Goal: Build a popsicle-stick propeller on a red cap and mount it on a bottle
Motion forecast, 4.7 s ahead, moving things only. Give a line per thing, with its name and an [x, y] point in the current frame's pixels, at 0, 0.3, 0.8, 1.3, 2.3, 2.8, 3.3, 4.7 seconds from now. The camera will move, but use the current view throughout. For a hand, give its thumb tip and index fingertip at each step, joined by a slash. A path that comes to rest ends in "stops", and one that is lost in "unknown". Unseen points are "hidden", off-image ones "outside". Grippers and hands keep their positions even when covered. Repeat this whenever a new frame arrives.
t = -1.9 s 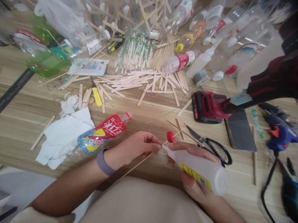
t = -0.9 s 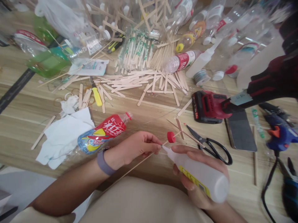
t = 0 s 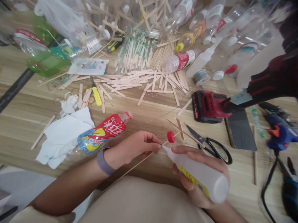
white glue bottle with yellow label: [201, 175] [200, 175] [200, 176] [200, 176] [218, 165] [205, 162] [203, 162] [202, 169]
right hand: [182, 177]/[188, 156] [181, 179]/[188, 156] [180, 182]/[189, 156] [180, 180]/[189, 155] [216, 177]/[213, 147] [198, 174]/[199, 148] [195, 172]/[198, 148] [186, 171]/[191, 151]

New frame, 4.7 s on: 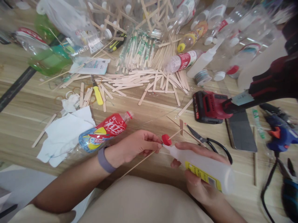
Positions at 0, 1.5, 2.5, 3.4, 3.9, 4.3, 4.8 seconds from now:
white glue bottle with yellow label: [203, 168] [201, 166] [202, 161] stops
right hand: [188, 170]/[192, 151] [186, 173]/[188, 149] [189, 165]/[195, 148] [187, 165]/[196, 150] [187, 164]/[196, 150] [187, 163]/[198, 151] [187, 162]/[200, 150]

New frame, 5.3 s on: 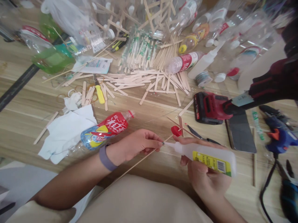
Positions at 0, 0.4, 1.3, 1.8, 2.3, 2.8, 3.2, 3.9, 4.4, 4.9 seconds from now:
white glue bottle with yellow label: [205, 157] [205, 157] [203, 161] [203, 163] stops
right hand: [195, 162]/[203, 147] [193, 158]/[200, 146] [191, 164]/[203, 149] [189, 165]/[195, 149] [189, 165]/[198, 151] [187, 166]/[199, 150] [186, 165]/[198, 150] [186, 167]/[199, 151] stops

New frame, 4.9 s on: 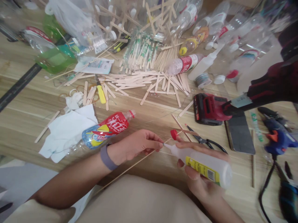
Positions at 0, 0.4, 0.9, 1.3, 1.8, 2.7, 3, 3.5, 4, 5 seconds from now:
white glue bottle with yellow label: [202, 164] [224, 159] [208, 160] [206, 159] [206, 160] [203, 162] [202, 162] [201, 161] [201, 160] [205, 160]
right hand: [187, 168]/[199, 150] [220, 164]/[221, 144] [198, 167]/[202, 145] [195, 166]/[201, 147] [193, 167]/[200, 147] [185, 168]/[195, 149] [185, 168]/[195, 148] [184, 166]/[195, 147] [184, 165]/[193, 146] [194, 168]/[200, 146]

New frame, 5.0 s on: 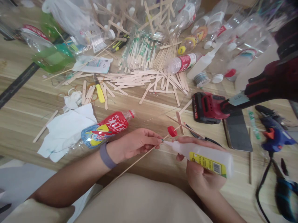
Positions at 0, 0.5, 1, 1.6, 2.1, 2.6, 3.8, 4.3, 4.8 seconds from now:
white glue bottle with yellow label: [203, 157] [203, 158] [199, 157] [207, 162] [203, 163] [202, 165] [203, 166] [204, 168] [203, 168]
right hand: [192, 165]/[198, 144] [191, 164]/[197, 146] [187, 164]/[193, 145] [191, 168]/[198, 148] [188, 167]/[197, 149] [185, 171]/[192, 149] [185, 173]/[195, 150] [185, 175]/[193, 150] [185, 176]/[194, 151]

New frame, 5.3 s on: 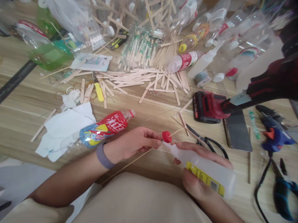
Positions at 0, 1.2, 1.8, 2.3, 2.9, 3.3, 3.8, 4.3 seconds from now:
white glue bottle with yellow label: [203, 170] [199, 165] [198, 162] [204, 156] [202, 156] [200, 159] [196, 162] [196, 161]
left hand: [167, 144]/[164, 146] [163, 143]/[161, 141] stops
right hand: [185, 176]/[193, 152] [180, 171]/[191, 149] [182, 168]/[193, 147] [194, 161]/[200, 143] [196, 167]/[199, 145] [192, 169]/[198, 146] [183, 169]/[189, 147] [183, 166]/[191, 148]

